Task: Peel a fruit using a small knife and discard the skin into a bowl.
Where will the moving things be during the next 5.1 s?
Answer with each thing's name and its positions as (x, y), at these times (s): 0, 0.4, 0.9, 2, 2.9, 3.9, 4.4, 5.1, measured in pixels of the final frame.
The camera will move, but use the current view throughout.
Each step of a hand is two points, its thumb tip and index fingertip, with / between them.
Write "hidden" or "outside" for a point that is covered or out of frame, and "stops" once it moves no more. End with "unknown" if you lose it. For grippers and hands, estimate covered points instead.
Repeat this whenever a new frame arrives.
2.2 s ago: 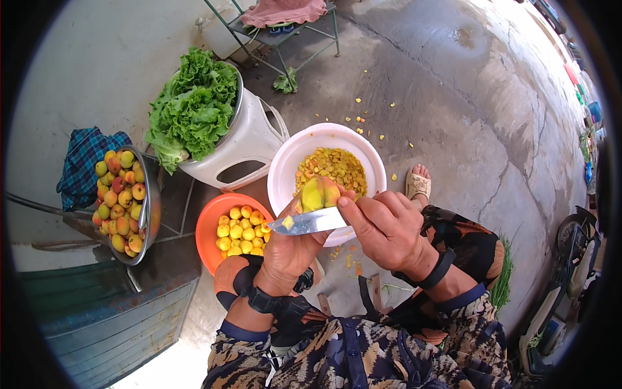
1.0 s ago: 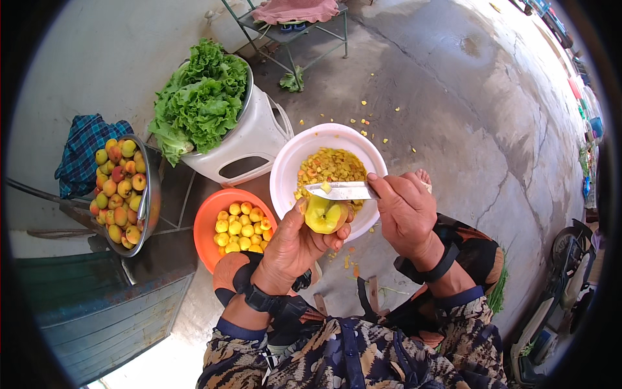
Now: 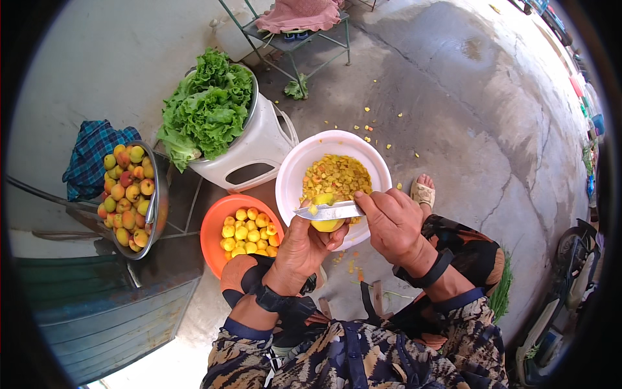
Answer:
yellow peach: (327, 214) (326, 207) (308, 192) (297, 187) (325, 185) (328, 209) (332, 202) (329, 207)
small knife: (336, 210) (350, 183) (356, 200) (335, 206) (327, 207) (344, 194) (329, 220) (330, 228)
left hand: (299, 194)/(335, 195) (306, 214)/(322, 179) (284, 205)/(307, 169) (283, 188)/(297, 168) (316, 200)/(318, 160) (314, 212)/(326, 183) (344, 227)/(337, 178) (344, 236)/(328, 187)
right hand: (370, 215)/(362, 189) (379, 198)/(374, 183) (383, 210)/(386, 202) (351, 217)/(357, 223) (367, 223)/(360, 185) (377, 205)/(370, 179) (369, 230)/(358, 197) (373, 229)/(360, 198)

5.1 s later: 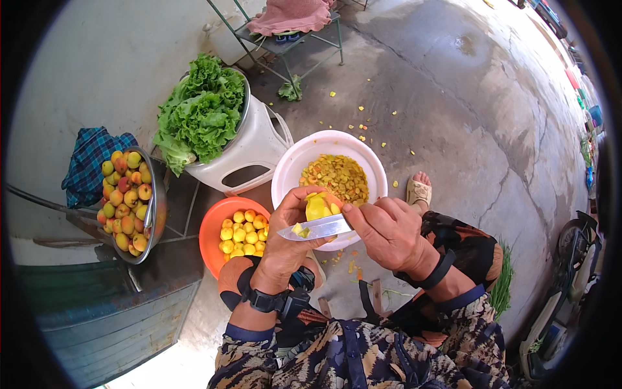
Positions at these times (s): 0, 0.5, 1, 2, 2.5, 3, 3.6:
yellow peach: (323, 206) (324, 216) (327, 216) (339, 223) (332, 219) (334, 223) (333, 218)
small knife: (324, 228) (349, 185) (338, 204) (335, 204) (340, 192) (342, 191) (346, 193)
left hand: (338, 235)/(322, 187) (335, 238)/(325, 192) (340, 234)/(324, 190) (336, 231)/(333, 192) (331, 230)/(331, 192) (334, 243)/(334, 194) (339, 240)/(332, 188)
right hand: (367, 227)/(352, 197) (378, 203)/(371, 176) (373, 215)/(366, 188) (370, 224)/(359, 190) (372, 217)/(364, 185) (378, 211)/(369, 181) (382, 205)/(375, 178)

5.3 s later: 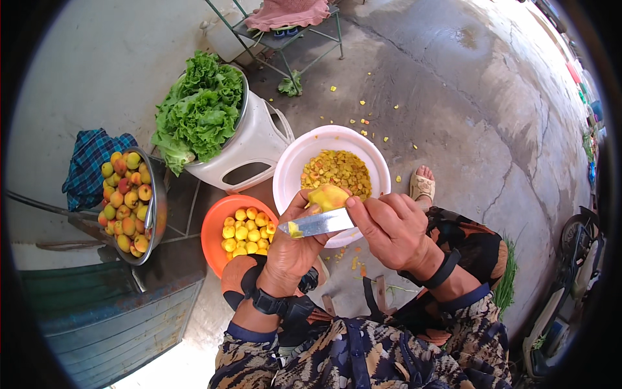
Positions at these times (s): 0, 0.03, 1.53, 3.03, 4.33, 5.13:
yellow peach: (328, 198) (328, 198) (328, 207) (326, 207) (326, 212) (324, 204)
small knife: (324, 223) (324, 223) (325, 224) (323, 231) (325, 229) (324, 236)
left hand: (305, 202)/(320, 183) (306, 202)/(321, 184) (317, 227)/(325, 185) (305, 214)/(325, 188) (330, 237)/(329, 189) (310, 218)/(327, 179)

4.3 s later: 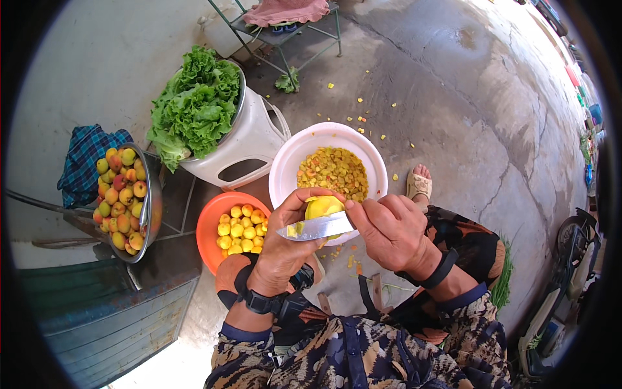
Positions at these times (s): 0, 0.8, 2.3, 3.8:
yellow peach: (325, 209) (323, 201) (327, 222) (223, 258)
small knife: (324, 227) (323, 234) (336, 234) (357, 216)
left hand: (328, 235)/(327, 186) (308, 216)/(325, 177) (323, 257)/(338, 197) (221, 249)/(220, 244)
right hand: (370, 228)/(353, 198) (367, 234)/(352, 204) (380, 232)/(364, 203) (390, 210)/(378, 201)

